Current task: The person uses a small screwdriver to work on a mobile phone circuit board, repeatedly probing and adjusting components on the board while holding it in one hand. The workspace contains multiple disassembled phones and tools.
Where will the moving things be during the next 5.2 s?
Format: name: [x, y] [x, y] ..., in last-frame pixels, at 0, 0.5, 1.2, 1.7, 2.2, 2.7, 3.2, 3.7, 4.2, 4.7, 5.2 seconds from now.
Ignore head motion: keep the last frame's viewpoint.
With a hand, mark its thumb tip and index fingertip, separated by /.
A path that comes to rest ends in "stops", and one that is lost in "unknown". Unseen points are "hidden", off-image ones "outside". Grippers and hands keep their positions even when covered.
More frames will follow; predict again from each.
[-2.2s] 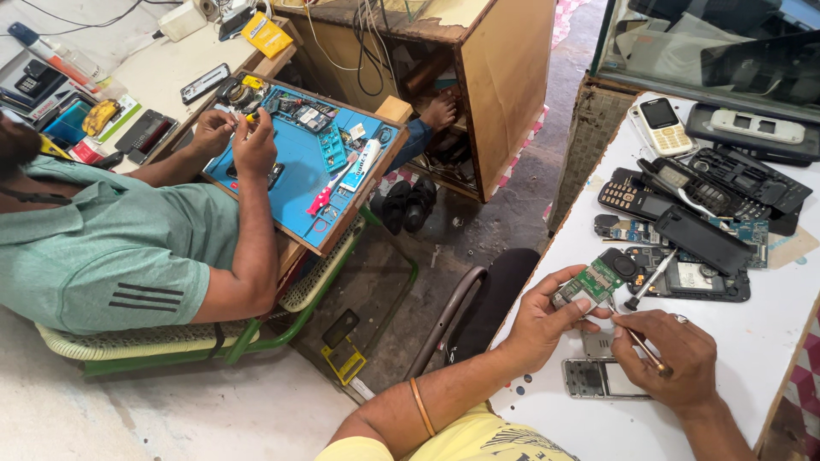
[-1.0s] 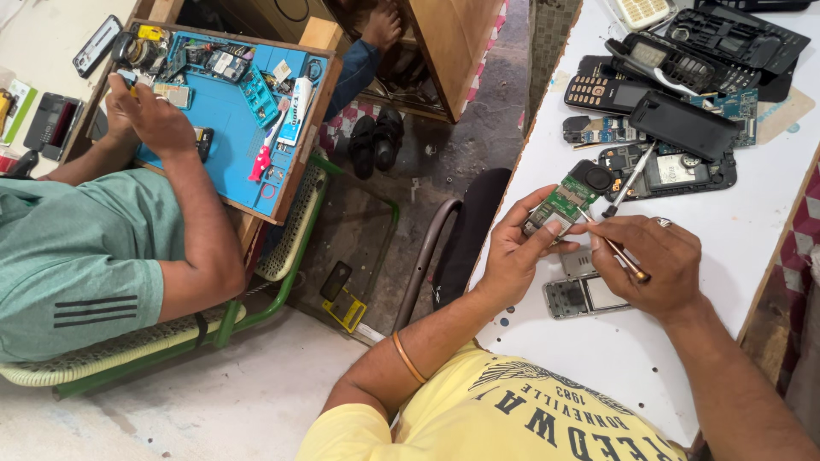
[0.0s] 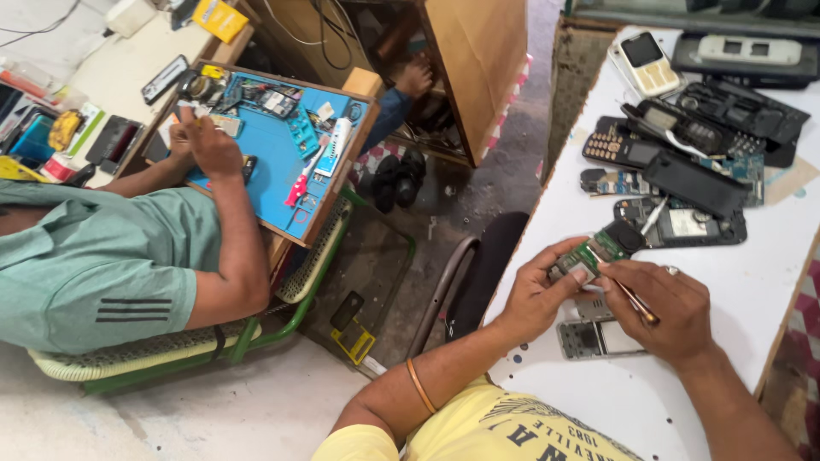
green phone circuit board: [594, 254] [588, 252] [587, 252] [587, 253] [588, 254] [590, 258] [588, 254] [572, 247] stops
small copper-handled screwdriver: [624, 288] [627, 298] [628, 299] [629, 302] [628, 301] [629, 304] [626, 302] [631, 292] [617, 294] [626, 296] [627, 298]
left hand: [579, 274]/[584, 239] [574, 271]/[579, 238] [573, 273]/[580, 241] [575, 274]/[580, 242] [576, 273]/[581, 242] [576, 274]/[583, 243] [574, 273]/[581, 241] [559, 258]/[564, 243] stops

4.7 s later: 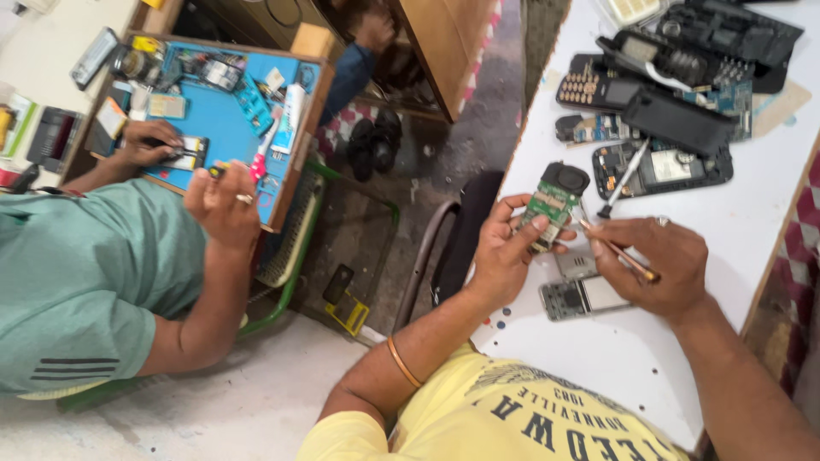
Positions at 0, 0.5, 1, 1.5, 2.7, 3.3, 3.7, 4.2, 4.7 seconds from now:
green phone circuit board: [552, 205] [554, 203] [555, 203] [556, 205] [557, 206] [559, 208] [553, 202] [568, 205] [584, 212]
small copper-handled screwdriver: [616, 250] [618, 250] [618, 249] [620, 248] [621, 247] [620, 250] [638, 232] [621, 229] [634, 234]
left hand: [539, 223]/[539, 204] [541, 217]/[543, 198] [542, 219]/[543, 199] [544, 218]/[544, 200] [550, 223]/[547, 199] [555, 226]/[548, 203] [544, 226]/[542, 197] [561, 240]/[560, 194] [575, 243]/[580, 201]
right hand: [600, 242]/[600, 233] [598, 251]/[596, 234] [599, 247]/[597, 229] [600, 245]/[598, 227] [601, 245]/[603, 227] [601, 245]/[601, 228] [619, 221]/[625, 212] [605, 224]/[607, 210] [614, 222]/[617, 204]

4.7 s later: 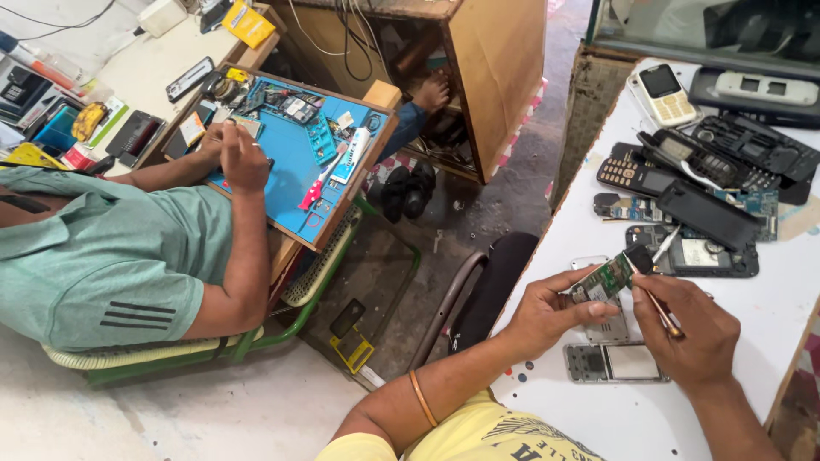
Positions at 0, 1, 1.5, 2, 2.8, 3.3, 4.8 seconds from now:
green phone circuit board: [609, 278] [609, 275] [606, 273] [601, 268] [594, 264] [591, 265] [610, 271]
small copper-handled screwdriver: [656, 305] [644, 309] [637, 314] [632, 319] stops
left hand: [598, 305]/[605, 268] [581, 285]/[601, 268] [580, 286]/[597, 266] [579, 287]/[592, 264] [587, 294]/[590, 259] [589, 304]/[584, 252] [569, 275]/[599, 268]
right hand: [638, 291]/[642, 275] [628, 303]/[630, 286] [621, 307]/[624, 295] [617, 314]/[615, 299] [614, 319]/[613, 302] [613, 319]/[610, 302] [615, 310]/[614, 297]

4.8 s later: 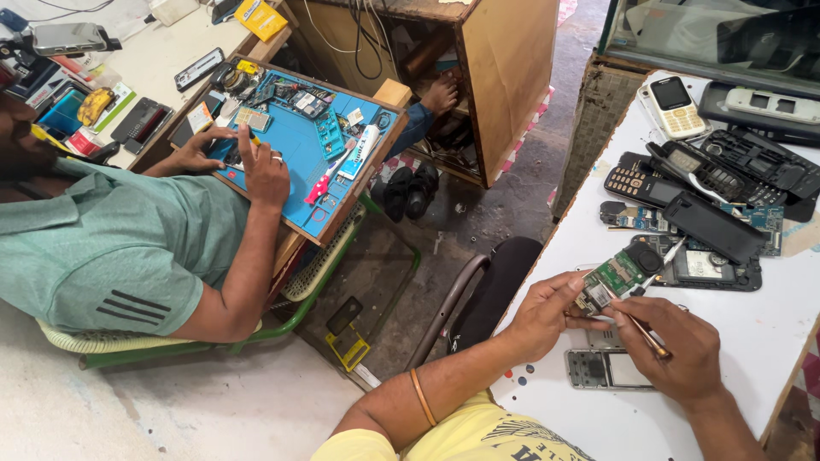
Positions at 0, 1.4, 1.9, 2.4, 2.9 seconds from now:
left hand: [575, 280]/[604, 275] [578, 285]/[592, 263] [579, 287]/[592, 265] [586, 296]/[601, 269] [590, 302]/[605, 275]

